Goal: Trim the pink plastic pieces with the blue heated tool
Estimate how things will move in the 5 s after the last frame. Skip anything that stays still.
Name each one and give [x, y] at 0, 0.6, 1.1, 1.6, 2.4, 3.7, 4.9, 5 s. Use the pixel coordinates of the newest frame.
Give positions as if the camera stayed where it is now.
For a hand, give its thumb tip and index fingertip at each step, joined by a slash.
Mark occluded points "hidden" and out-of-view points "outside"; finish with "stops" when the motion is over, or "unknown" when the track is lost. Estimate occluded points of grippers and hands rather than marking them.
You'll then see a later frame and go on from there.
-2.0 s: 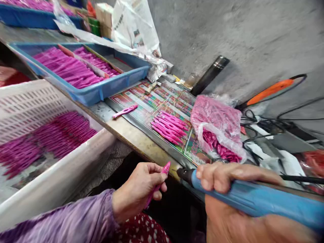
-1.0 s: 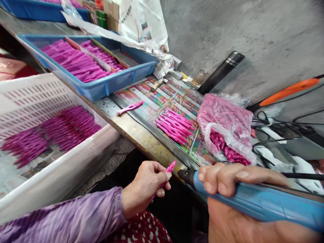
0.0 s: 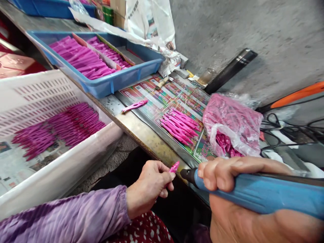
blue corded handheld tool: [271, 194] [254, 181] [245, 165] [291, 212] [321, 216] outside stops
pink plastic piece: [166, 178] [165, 176] [165, 177] [166, 178] [137, 108] stops
pink plastic piece: hidden hidden hidden hidden hidden [185, 132] [187, 166] [186, 166]
left hand: [173, 173]/[171, 177] [175, 175]/[172, 177] [174, 174]/[171, 176] [171, 176]/[170, 178] [163, 122]/[164, 125] [192, 135]/[192, 134] [191, 168]/[184, 172] [189, 167]/[183, 171]

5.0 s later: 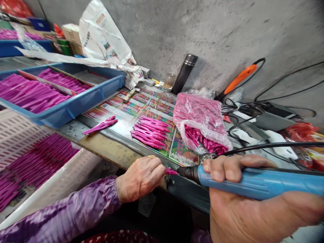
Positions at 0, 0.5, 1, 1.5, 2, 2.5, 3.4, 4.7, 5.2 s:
blue corded handheld tool: [267, 184] [265, 182] [267, 177] [257, 171] [260, 176] [267, 186] [262, 186] hidden [230, 218]
pink plastic piece: [162, 171] [162, 172] [162, 171] [163, 170] [162, 172] [162, 171] [162, 171] [147, 178] [142, 200]
left hand: [164, 171]/[160, 178] [165, 172]/[170, 168] [163, 174]/[170, 170] [164, 174]/[171, 169] [164, 175]/[170, 171] [164, 174]/[168, 171] [164, 172]/[169, 169] [157, 178]/[155, 184] [156, 189]/[151, 190]

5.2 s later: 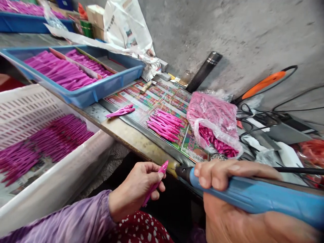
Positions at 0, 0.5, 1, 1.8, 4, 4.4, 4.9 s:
blue corded handheld tool: [263, 198] [242, 189] [239, 187] hidden hidden [271, 189] [279, 186]
pink plastic piece: [155, 183] [158, 181] [158, 180] [159, 178] [132, 130] [120, 112] hidden
left hand: [170, 175]/[163, 176] [167, 172]/[165, 175] [166, 172]/[164, 175] [167, 174]/[165, 176] [135, 131]/[135, 135] [131, 114]/[132, 116] [169, 133]/[168, 135]

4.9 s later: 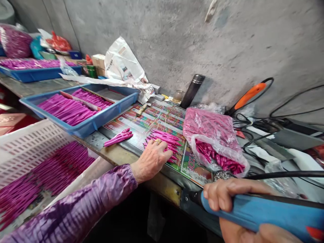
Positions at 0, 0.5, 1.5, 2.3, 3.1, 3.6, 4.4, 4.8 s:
blue corded handheld tool: [271, 213] [279, 215] [249, 153] [257, 172] [258, 189] [259, 190] [265, 196] [265, 196]
pink plastic piece: hidden hidden [160, 152] [162, 175] [166, 178] stops
left hand: [166, 153]/[166, 156] [166, 155]/[166, 159] [166, 150]/[167, 154] [168, 174]/[172, 176] [170, 180]/[167, 188] [169, 180]/[176, 175] [169, 179]/[175, 177] [169, 180]/[174, 178]
right hand: outside/[235, 193] outside/[237, 193] [223, 143]/[215, 146] [260, 166]/[226, 157] outside/[241, 180] outside/[239, 179] outside/[252, 183] outside/[250, 182]

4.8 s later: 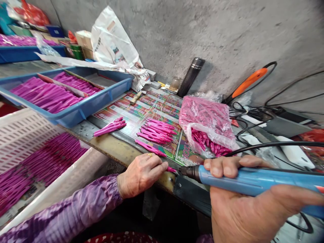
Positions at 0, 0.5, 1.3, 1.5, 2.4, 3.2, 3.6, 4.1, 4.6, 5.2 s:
blue corded handheld tool: [263, 182] [265, 183] [263, 184] [264, 183] [261, 184] [261, 184] [261, 185] [257, 183] [260, 184] [259, 185]
left hand: [163, 168]/[168, 166] [163, 169]/[169, 166] [162, 171]/[169, 168] [163, 172]/[169, 168] [165, 171]/[167, 169] [162, 170]/[166, 170] [165, 170]/[167, 169] [163, 170]/[164, 173] [163, 170]/[170, 165] [162, 170]/[169, 167]
right hand: outside/[246, 168] outside/[245, 170] outside/[247, 170] outside/[246, 170] outside/[246, 171] outside/[244, 172] outside/[246, 174] outside/[240, 172] outside/[243, 174] [321, 176]/[249, 174]

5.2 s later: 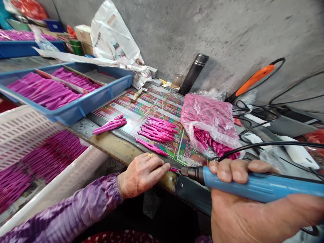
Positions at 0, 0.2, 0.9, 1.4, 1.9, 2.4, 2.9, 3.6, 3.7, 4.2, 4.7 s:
blue corded handheld tool: [268, 188] [268, 188] [268, 189] [269, 189] [269, 188] [269, 189] [286, 206] [251, 220] [246, 220] [234, 214] [229, 208]
pink plastic piece: [163, 167] [163, 167] [163, 168] [163, 166] [162, 167] [163, 167] [162, 167] [148, 190] [147, 196] [148, 198] [150, 196]
left hand: [163, 170]/[170, 167] [164, 170]/[169, 168] [166, 171]/[168, 170] [163, 169]/[170, 165] [164, 170]/[170, 167] [164, 170]/[171, 166] [166, 169]/[170, 166] [161, 184]/[157, 186] [162, 187]/[157, 188] [164, 186]/[156, 190] [163, 184]/[156, 190]

